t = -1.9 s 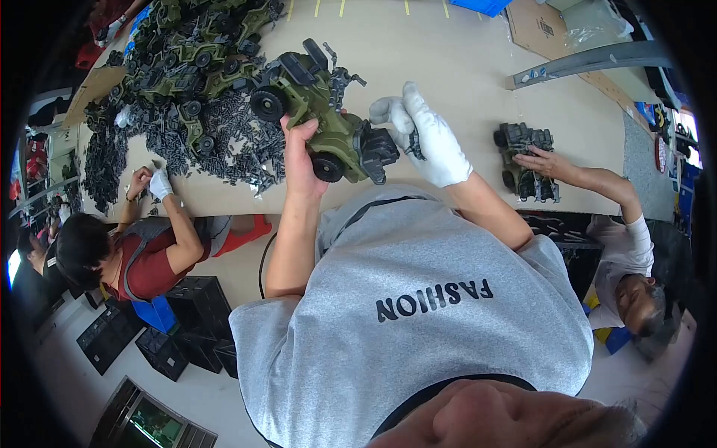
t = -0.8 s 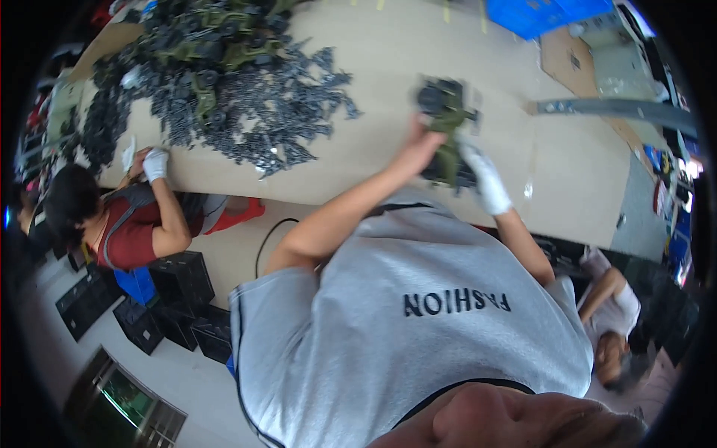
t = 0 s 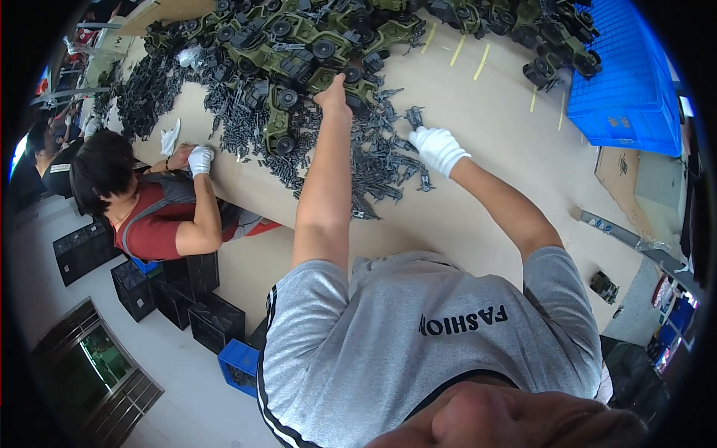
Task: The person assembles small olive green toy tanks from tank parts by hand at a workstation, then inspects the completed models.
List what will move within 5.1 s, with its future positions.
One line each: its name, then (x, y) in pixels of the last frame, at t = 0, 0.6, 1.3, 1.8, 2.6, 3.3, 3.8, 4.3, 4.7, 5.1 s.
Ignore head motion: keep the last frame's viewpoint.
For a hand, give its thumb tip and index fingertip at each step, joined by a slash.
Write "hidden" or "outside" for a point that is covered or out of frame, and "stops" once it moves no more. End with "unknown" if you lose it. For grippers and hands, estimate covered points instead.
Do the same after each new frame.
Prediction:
olive green toy vehicle: (339, 83) (465, 222) (447, 267) (415, 257) (429, 263) (442, 265) (499, 243) (576, 275) hidden hidden
olive green toy vehicle: hidden hidden hidden hidden (282, 252) (282, 252) (282, 252) (291, 208) (302, 199) (406, 222)
small gray toy gun: (408, 143) (482, 218) (456, 288) (484, 258) (474, 309) (479, 324) hidden hidden hidden hidden
small gray toy gun: hidden hidden hidden hidden hidden hidden hidden (432, 149) (440, 143) (478, 172)
left hand: (340, 75)/(331, 90) (436, 215)/(442, 198) (448, 274)/(422, 226) (394, 230)/(413, 219) (417, 252)/(439, 243) (435, 280)/(447, 259) (467, 250)/(462, 228) (278, 210)/(286, 209) (297, 199)/(298, 197) (377, 204)/(384, 194)
right hand: (426, 145)/(422, 140) (487, 192)/(470, 197) (462, 263)/(445, 257) (493, 256)/(482, 247) (496, 272)/(475, 298) (492, 299)/(471, 272) (514, 261)/(508, 240) (523, 194)/(525, 187) (449, 158)/(441, 152) (483, 181)/(476, 171)

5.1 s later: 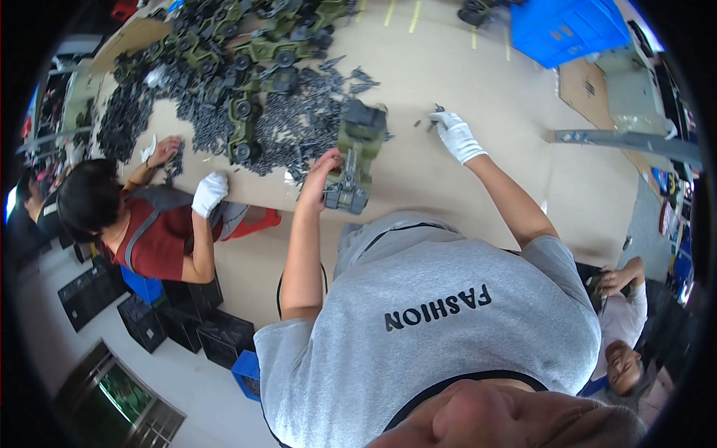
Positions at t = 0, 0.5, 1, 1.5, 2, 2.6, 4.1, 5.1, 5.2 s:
olive green toy vehicle: (356, 155) (408, 184) (402, 164) (411, 179) (415, 178) (469, 176) (595, 239) stops
olive green toy vehicle: hidden hidden hidden hidden hidden hidden (453, 207) (474, 272) (476, 273)
small gray toy gun: (436, 116) (441, 116) (438, 176) (466, 214) (473, 220) hidden hidden hidden hidden
small gray toy gun: hidden hidden hidden hidden hidden hidden (446, 185) (481, 238) (481, 239)
left hand: (336, 159)/(343, 150) (366, 172)/(375, 164) (408, 178)/(402, 156) (392, 170)/(407, 161) (422, 197)/(424, 173) (470, 172)/(456, 165) (386, 155)/(411, 153) (405, 192)/(419, 178) (406, 194)/(420, 180)
right hand: (442, 123)/(433, 114) (438, 127)/(436, 114) (442, 168)/(434, 174) (479, 168)/(450, 197) (487, 189)/(444, 185) (493, 192)/(481, 186) (452, 170)/(446, 170) (501, 189)/(476, 222) (497, 191)/(472, 220)

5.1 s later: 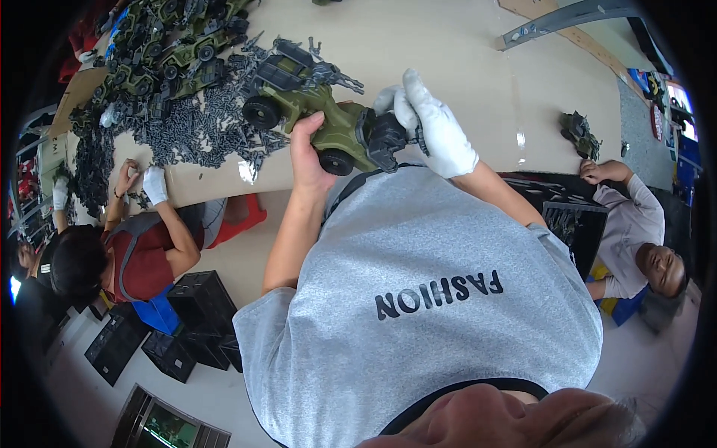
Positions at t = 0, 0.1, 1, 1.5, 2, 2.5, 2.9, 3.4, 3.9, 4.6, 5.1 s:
olive green toy vehicle: (327, 116) (328, 115) (343, 138) (378, 84) (527, 49) (527, 49) (527, 49) (527, 49) (527, 49) hidden hidden
olive green toy vehicle: outside outside outside outside outside outside (200, 48) (303, 91) (300, 114) (299, 110) (284, 109)
small gray toy gun: (420, 137) (420, 138) (429, 161) hidden hidden hidden hidden hidden hidden hidden hidden
small gray toy gun: hidden hidden hidden hidden hidden hidden (297, 62) (376, 92) (386, 99) (400, 139) (407, 135)
left hand: (316, 115)/(332, 99) (317, 116)/(334, 100) (362, 141)/(360, 118) (390, 108)/(386, 95) outside outside (193, 52)/(213, 35) (305, 82)/(347, 76) (308, 97)/(346, 83) (308, 115)/(323, 105) (326, 115)/(313, 84)
right hand: (418, 72)/(409, 122) (413, 75)/(403, 121) (424, 111)/(389, 121) (429, 106)/(413, 101) (553, 117)/(547, 117) (297, 70)/(298, 64) (300, 66)/(303, 58) (377, 84)/(375, 87) (411, 83)/(390, 83) (390, 73)/(410, 122) (412, 65)/(380, 107)

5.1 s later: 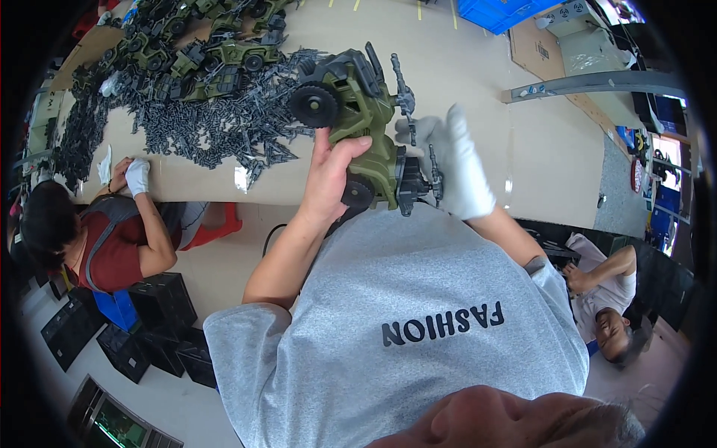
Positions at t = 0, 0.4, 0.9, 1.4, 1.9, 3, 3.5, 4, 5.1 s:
olive green toy vehicle: (358, 132) (373, 135) (431, 140) (570, 195) stops
olive green toy vehicle: (247, 56) (247, 56) (247, 56) (247, 56) (250, 44) (346, 148) (359, 142) (443, 140) (566, 174)
small gray toy gun: (435, 177) (448, 183) hidden hidden hidden hidden hidden hidden hidden
small gray toy gun: hidden hidden hidden hidden (323, 49) (420, 183) (441, 183) hidden hidden
left hand: (364, 143)/(352, 108) (382, 157)/(370, 123) (428, 131)/(421, 122) (236, 69)/(236, 76) (248, 49)/(255, 50) (349, 148)/(354, 132) (379, 159)/(370, 130) (435, 137)/(431, 127) (216, 95)/(217, 97)
right hand: (455, 115)/(413, 145) (455, 126)/(408, 134) (462, 144)/(441, 140) (456, 94)/(461, 92) (332, 51)/(326, 44) (423, 149)/(397, 156) (436, 125)/(394, 139) (466, 146)/(453, 138) (349, 50)/(353, 49)

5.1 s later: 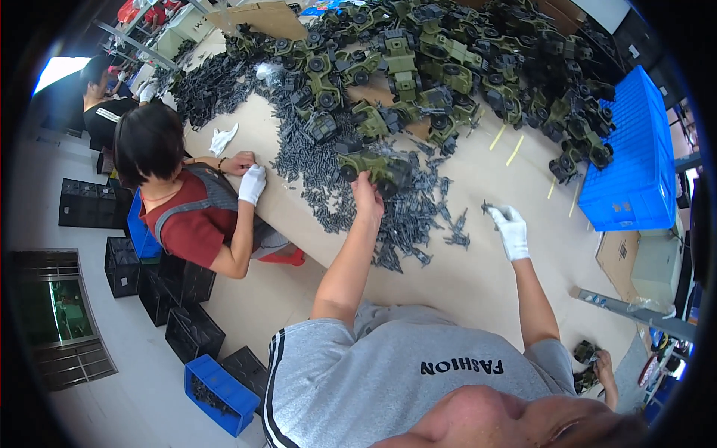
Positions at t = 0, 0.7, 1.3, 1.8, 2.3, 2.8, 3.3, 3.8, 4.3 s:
olive green toy vehicle: (375, 170) (472, 301) (471, 341) (458, 292) (470, 307) (474, 312) (527, 324) (583, 368) (583, 368)
olive green toy vehicle: hidden hidden hidden (400, 155) (400, 155) (400, 155) (400, 155) (392, 133) (376, 161)
small gray toy gun: (490, 208) (542, 296) (499, 311) (499, 342) (487, 344) (497, 358) hidden hidden hidden
small gray toy gun: hidden hidden hidden hidden hidden hidden (463, 222) (463, 222) (485, 238)
left hand: (371, 172)/(370, 173) (466, 292)/(471, 284) (460, 356)/(480, 318) (455, 281)/(462, 272) (476, 308)/(478, 296) (481, 334)/(483, 309) (497, 290)/(493, 278) (391, 125)/(386, 134) (370, 159)/(377, 159)
right hand: (494, 213)/(496, 212) (544, 303)/(548, 287) (506, 303)/(498, 300) (529, 316)/(501, 335) (507, 329)/(486, 322) (520, 329)/(492, 316) (539, 343)/(534, 332) (497, 247)/(499, 252) (483, 224)/(482, 224)

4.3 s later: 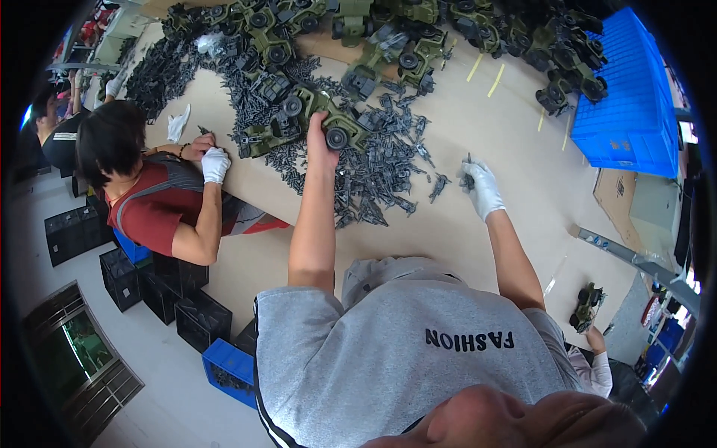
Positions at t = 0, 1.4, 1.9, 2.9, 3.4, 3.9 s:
olive green toy vehicle: (325, 118) (481, 315) (480, 256) (601, 293) stops
olive green toy vehicle: hidden hidden hidden (319, 78) (336, 143) (387, 254)
small gray toy gun: (468, 177) (502, 325) hidden hidden hidden hidden
small gray toy gun: (439, 186) hidden hidden (436, 178) (480, 202) (453, 297)
left hand: (323, 113)/(331, 112) (467, 305)/(479, 275) (479, 267)/(482, 254) (336, 90)/(337, 102) (287, 172)/(279, 150) (350, 228)/(397, 223)
right hand: (463, 163)/(463, 162) (528, 298)/(492, 288) (518, 272)/(500, 254) (435, 177)/(447, 166) (485, 191)/(482, 180) (468, 299)/(458, 285)

